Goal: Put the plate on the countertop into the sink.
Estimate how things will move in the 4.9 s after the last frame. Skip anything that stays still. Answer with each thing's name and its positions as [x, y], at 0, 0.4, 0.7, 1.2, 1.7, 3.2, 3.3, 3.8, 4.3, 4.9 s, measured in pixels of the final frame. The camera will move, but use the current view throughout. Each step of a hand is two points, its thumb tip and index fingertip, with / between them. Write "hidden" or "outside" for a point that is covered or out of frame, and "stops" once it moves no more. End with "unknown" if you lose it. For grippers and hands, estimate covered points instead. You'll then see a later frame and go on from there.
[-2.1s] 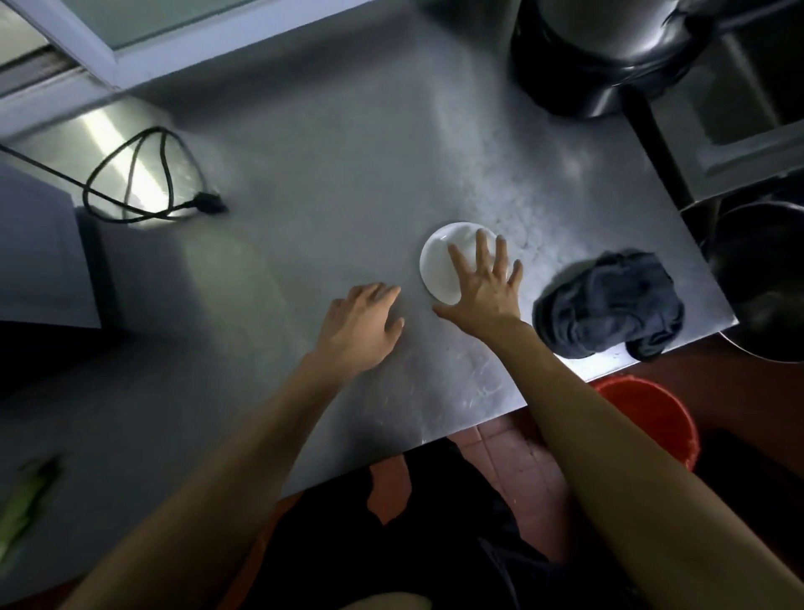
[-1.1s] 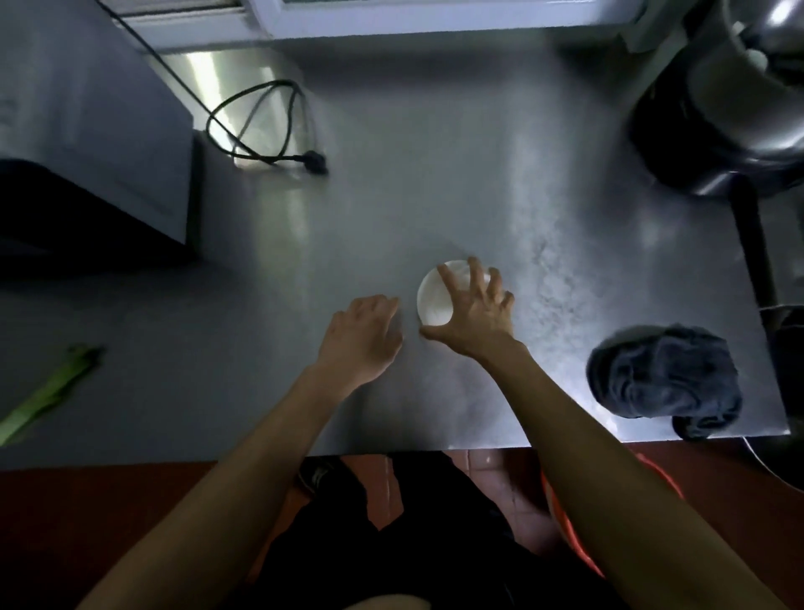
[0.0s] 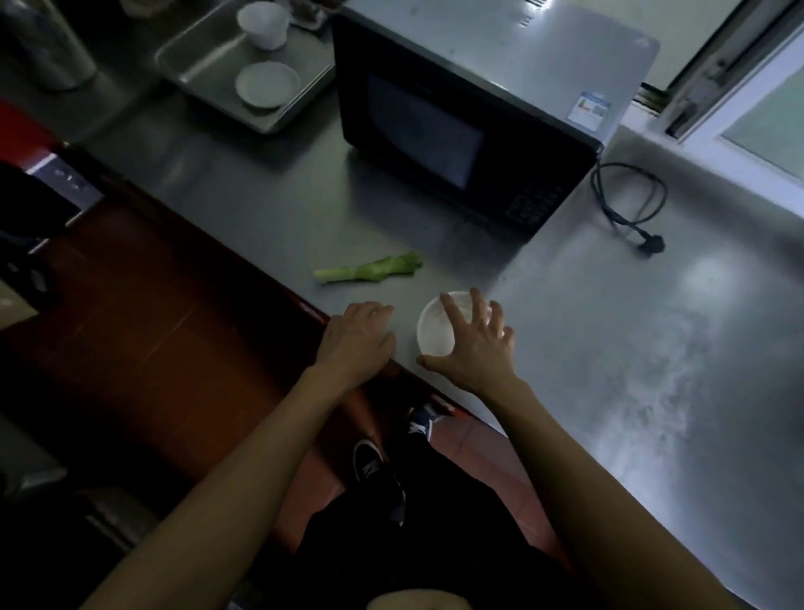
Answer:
small white plate: [457, 331] [428, 295] [426, 275] [391, 252] [244, 210] [247, 69] [254, 68] [268, 83] [271, 89] [271, 91]
green vegetable stalk: [369, 269] [369, 269] [376, 272] [337, 249] [190, 205] [191, 50] [199, 42] [224, 39] [237, 52] [276, 81]
left hand: [391, 334]/[388, 304] [365, 295]/[363, 278] [366, 274]/[370, 262] [321, 254]/[323, 245] [168, 219]/[166, 204] [164, 52]/[167, 44] [172, 43]/[177, 35] [198, 29]/[206, 27] [210, 43]/[219, 40] [252, 69]/[260, 64]
right hand: [419, 360]/[447, 295] [395, 324]/[419, 264] [396, 304]/[416, 245] [362, 282]/[381, 223] [204, 243]/[227, 177] [211, 82]/[242, 37] [218, 80]/[251, 38] [230, 85]/[268, 55] [231, 88]/[270, 58] [261, 79]/[280, 55]

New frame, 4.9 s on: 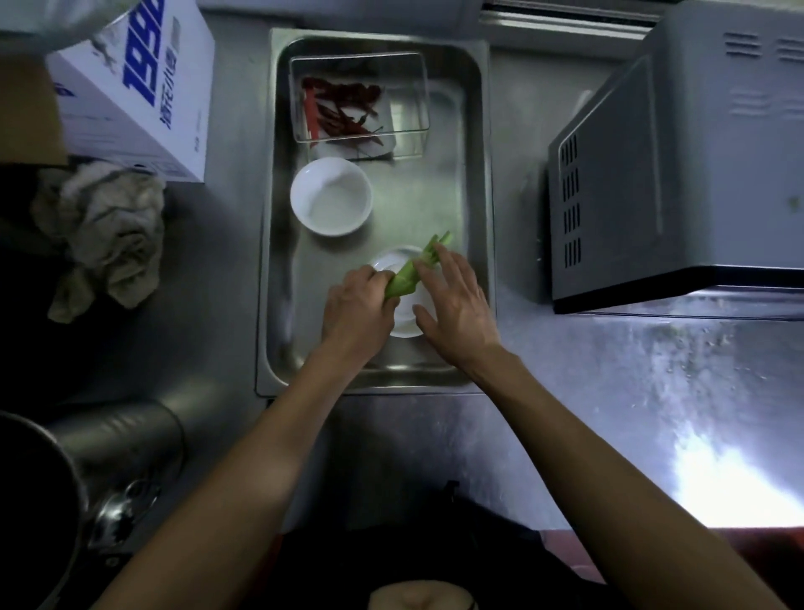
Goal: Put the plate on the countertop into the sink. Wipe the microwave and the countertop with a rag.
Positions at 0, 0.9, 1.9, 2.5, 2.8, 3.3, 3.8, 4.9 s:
green vegetable stalk: [404, 279] [413, 286] [452, 312] stops
left hand: [393, 299]/[387, 279] [404, 315]/[398, 289] [693, 511]/[698, 465] outside outside outside outside outside
right hand: [420, 309]/[422, 260] [444, 325]/[435, 285] [734, 527]/[759, 481] outside outside outside outside outside

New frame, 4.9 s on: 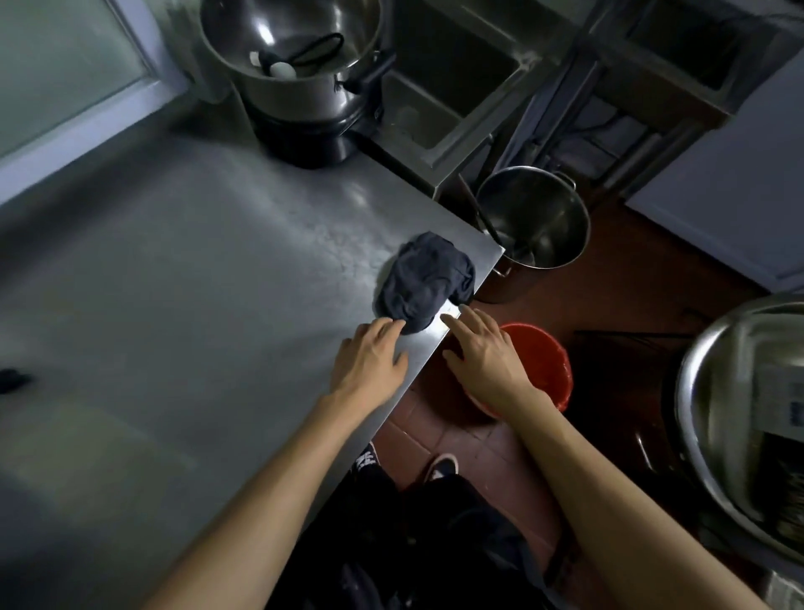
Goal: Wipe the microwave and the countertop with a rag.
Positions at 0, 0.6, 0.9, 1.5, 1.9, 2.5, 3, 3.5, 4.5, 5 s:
dark grey rag: [426, 279] [418, 273] [414, 276] [393, 331] [308, 463] outside outside outside outside outside
left hand: [401, 353]/[397, 322] [434, 312]/[407, 280] [428, 324]/[408, 289] [387, 366]/[379, 341] [310, 532]/[283, 500] outside outside outside outside outside
right hand: [452, 353]/[445, 312] [453, 288]/[428, 256] [447, 289]/[419, 263] [423, 331]/[398, 317] [340, 469]/[309, 458] outside outside outside outside outside

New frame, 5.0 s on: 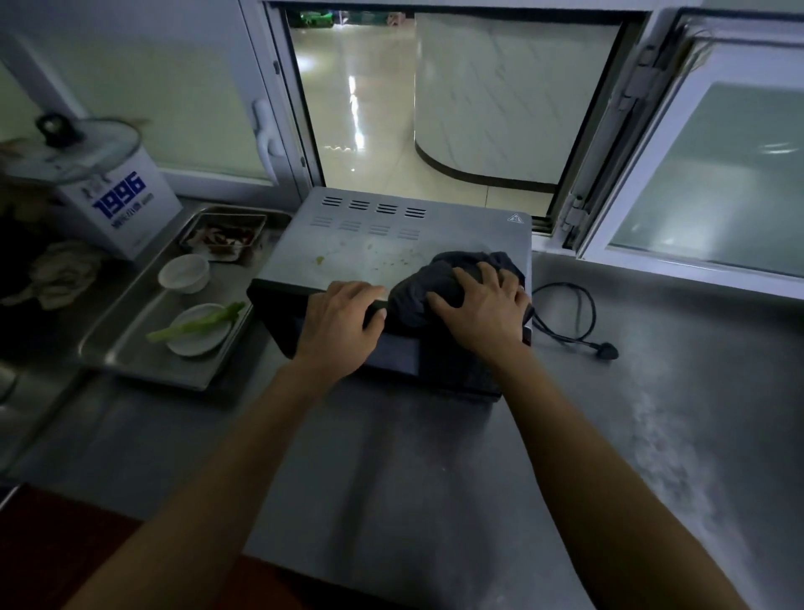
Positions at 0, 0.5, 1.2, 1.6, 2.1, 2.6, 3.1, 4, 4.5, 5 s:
dark grey rag: [450, 289] [409, 276] [303, 245] [340, 253] [475, 270] [466, 263] [361, 244] [358, 288] [458, 313] [485, 338]
left hand: [379, 313]/[377, 296] [319, 303]/[318, 285] [242, 281]/[247, 273] [278, 277]/[280, 268] [398, 284]/[401, 273] [389, 283]/[391, 277] [282, 271]/[286, 269] [301, 274]/[314, 265] [390, 307]/[403, 292] [413, 325]/[430, 305]
right hand: [433, 294]/[458, 268] [388, 287]/[408, 255] [279, 257]/[299, 228] [322, 265]/[341, 240] [459, 280]/[476, 256] [445, 270]/[462, 247] [341, 252]/[359, 228] [339, 301]/[372, 277] [435, 326]/[467, 304] [454, 355]/[502, 332]

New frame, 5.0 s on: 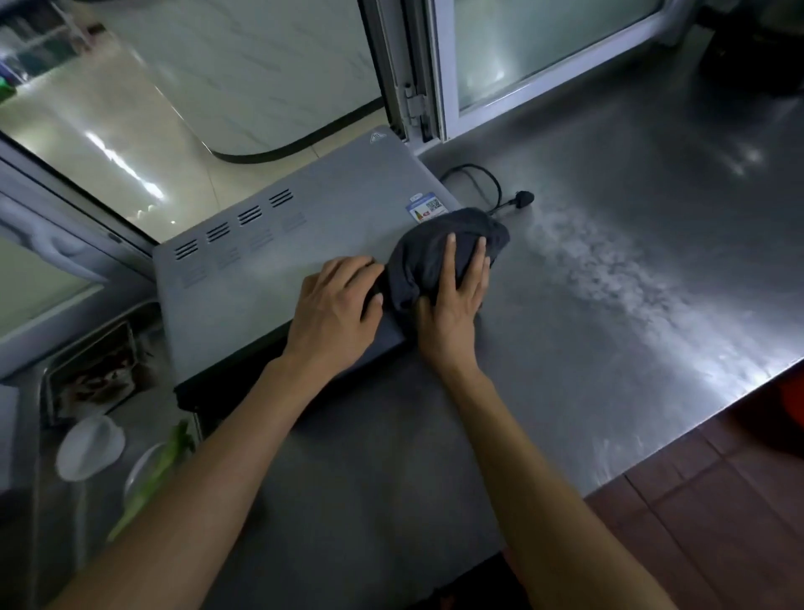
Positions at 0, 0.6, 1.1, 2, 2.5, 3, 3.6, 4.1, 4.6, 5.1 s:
dark grey rag: [442, 258] [350, 315] [276, 384] [434, 292] [451, 283] [374, 331] [284, 401] [317, 383] [436, 309] [441, 308]
left hand: [374, 297]/[373, 268] [253, 354]/[266, 330] [212, 389]/[226, 360] [397, 308]/[398, 274] [412, 302]/[415, 265] [304, 356]/[315, 320] [223, 401]/[236, 362] [287, 371]/[300, 335] [393, 324]/[395, 289] [386, 338]/[393, 306]
right hand: [428, 295]/[452, 240] [338, 348]/[373, 304] [240, 416]/[278, 379] [403, 304]/[450, 281] [428, 292]/[472, 270] [356, 350]/[391, 319] [241, 413]/[294, 385] [279, 396]/[321, 369] [419, 310]/[454, 297] [428, 308]/[461, 297]

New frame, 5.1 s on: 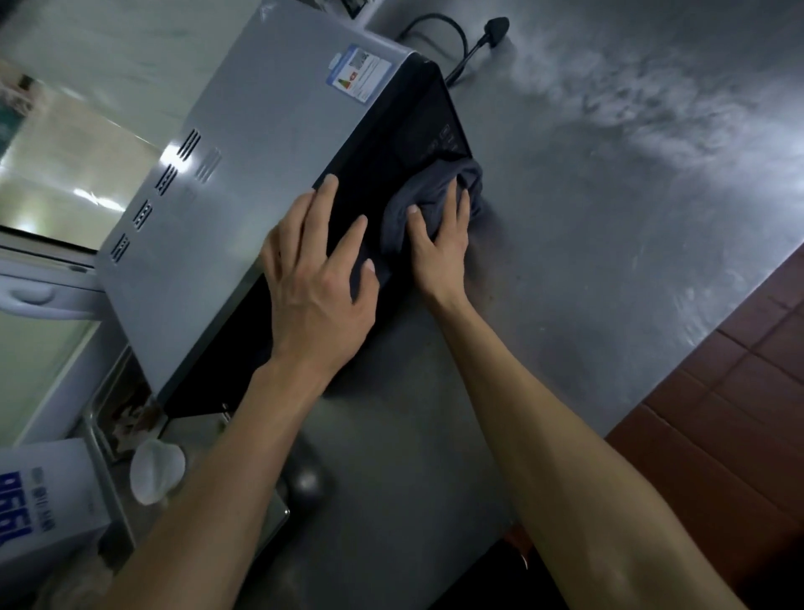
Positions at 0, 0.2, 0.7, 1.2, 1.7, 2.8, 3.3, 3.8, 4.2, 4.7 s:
dark grey rag: [428, 204] [393, 248] [327, 373] [338, 408] [344, 406] [386, 354] [458, 267] [487, 249] [456, 311] [360, 392]
left hand: [362, 259]/[357, 217] [346, 298]/[341, 257] [299, 434]/[287, 394] [344, 472]/[327, 436] [356, 452]/[331, 419] [383, 390]/[369, 362] [454, 316]/[430, 271] [496, 311]/[470, 264] [467, 369]/[440, 327] [375, 443]/[348, 405]
right hand: [411, 208]/[450, 181] [382, 257]/[415, 220] [317, 387]/[329, 340] [350, 421]/[342, 394] [373, 416]/[349, 392] [415, 354]/[383, 323] [486, 264]/[452, 235] [525, 254]/[491, 228] [491, 321]/[457, 295] [387, 398]/[361, 373]

